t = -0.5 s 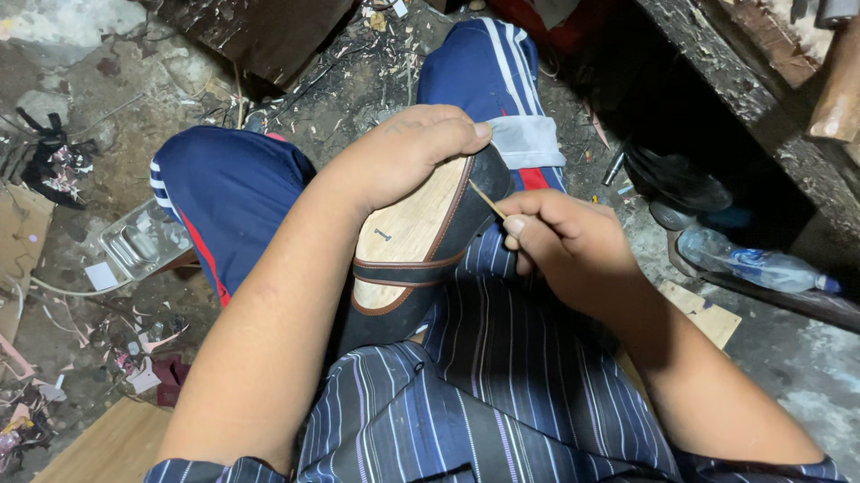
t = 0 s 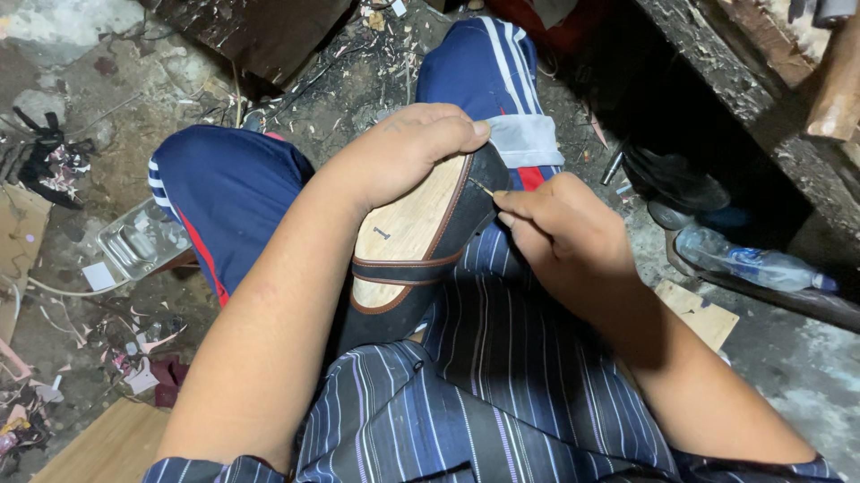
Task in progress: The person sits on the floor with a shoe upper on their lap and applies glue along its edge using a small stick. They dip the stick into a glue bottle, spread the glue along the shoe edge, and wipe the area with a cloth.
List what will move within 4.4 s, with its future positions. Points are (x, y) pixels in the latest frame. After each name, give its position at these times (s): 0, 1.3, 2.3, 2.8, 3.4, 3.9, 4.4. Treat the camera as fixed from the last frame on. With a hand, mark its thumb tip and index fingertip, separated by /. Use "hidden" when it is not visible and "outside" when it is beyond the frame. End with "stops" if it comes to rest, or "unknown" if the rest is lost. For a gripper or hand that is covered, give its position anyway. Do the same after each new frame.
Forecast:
black shoe with brown trim on a wooden last: (419, 241) (417, 232) (352, 225) (376, 218) (455, 206) (454, 207) (458, 197)
thin wooden glue stick: (488, 193) (581, 147) hidden hidden hidden (520, 232) hidden
small white cloth: (524, 140) (524, 140) (368, 141) (523, 76) (492, 156) (505, 167) (539, 173)
left hand: (478, 128)/(473, 157) (471, 126)/(475, 151) (343, 105)/(373, 89) (401, 146)/(414, 102) (486, 247)/(428, 131) (478, 246)/(430, 131) (481, 242)/(439, 123)
right hand: (506, 219)/(502, 200) (532, 164)/(529, 125) (394, 160)/(394, 142) (585, 102)/(567, 75) (512, 181)/(505, 161) (498, 198)/(491, 185) (522, 226)/(520, 214)

